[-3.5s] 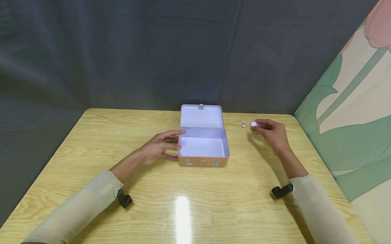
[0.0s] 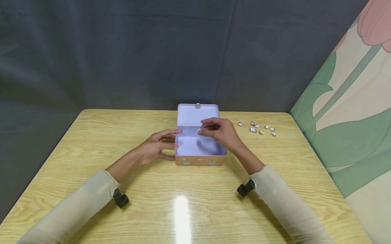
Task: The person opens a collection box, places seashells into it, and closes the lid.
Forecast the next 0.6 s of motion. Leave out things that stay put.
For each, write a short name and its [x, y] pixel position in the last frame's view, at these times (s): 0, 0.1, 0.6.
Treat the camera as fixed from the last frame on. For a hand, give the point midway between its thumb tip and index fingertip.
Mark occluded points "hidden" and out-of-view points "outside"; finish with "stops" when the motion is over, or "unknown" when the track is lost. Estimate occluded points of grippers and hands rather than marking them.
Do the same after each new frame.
large white and purple seashell: [200, 131] [194, 142] [194, 142]
right hand: [205, 128] [206, 127] [219, 126]

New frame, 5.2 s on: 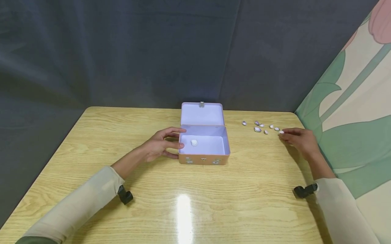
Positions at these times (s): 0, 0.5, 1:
small white seashell: [281, 132] [274, 130] [264, 128]
right hand: [286, 133] [279, 131] [269, 130]

